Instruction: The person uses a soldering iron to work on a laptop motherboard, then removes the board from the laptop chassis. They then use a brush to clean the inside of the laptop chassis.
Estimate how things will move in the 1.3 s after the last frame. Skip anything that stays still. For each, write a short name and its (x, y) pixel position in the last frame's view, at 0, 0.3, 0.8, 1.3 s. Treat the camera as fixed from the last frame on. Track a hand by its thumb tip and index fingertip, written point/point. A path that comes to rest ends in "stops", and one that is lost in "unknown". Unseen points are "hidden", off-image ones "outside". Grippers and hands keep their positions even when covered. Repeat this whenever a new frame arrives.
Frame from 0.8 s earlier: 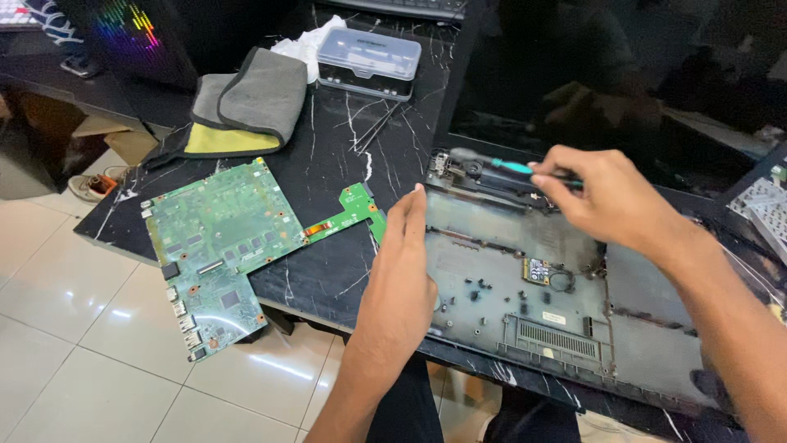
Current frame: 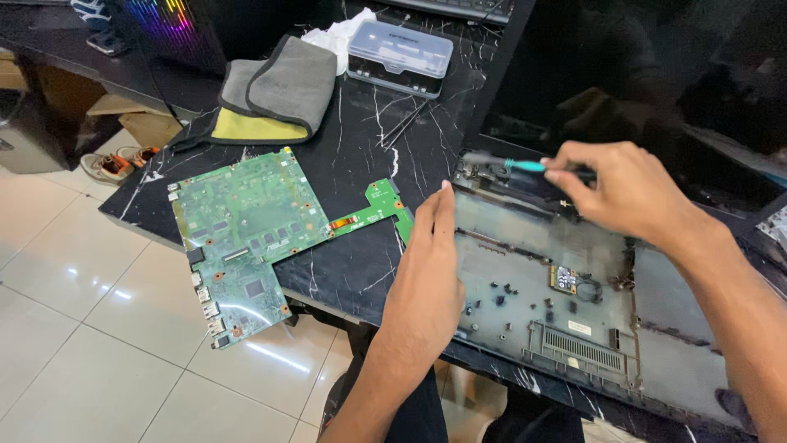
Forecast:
teal and black toothbrush: (529, 166) (524, 183) (523, 201) (589, 217)
right hand: (549, 183)/(548, 181) (548, 193)/(546, 193) (546, 221)/(545, 221) (602, 233)/(606, 238)

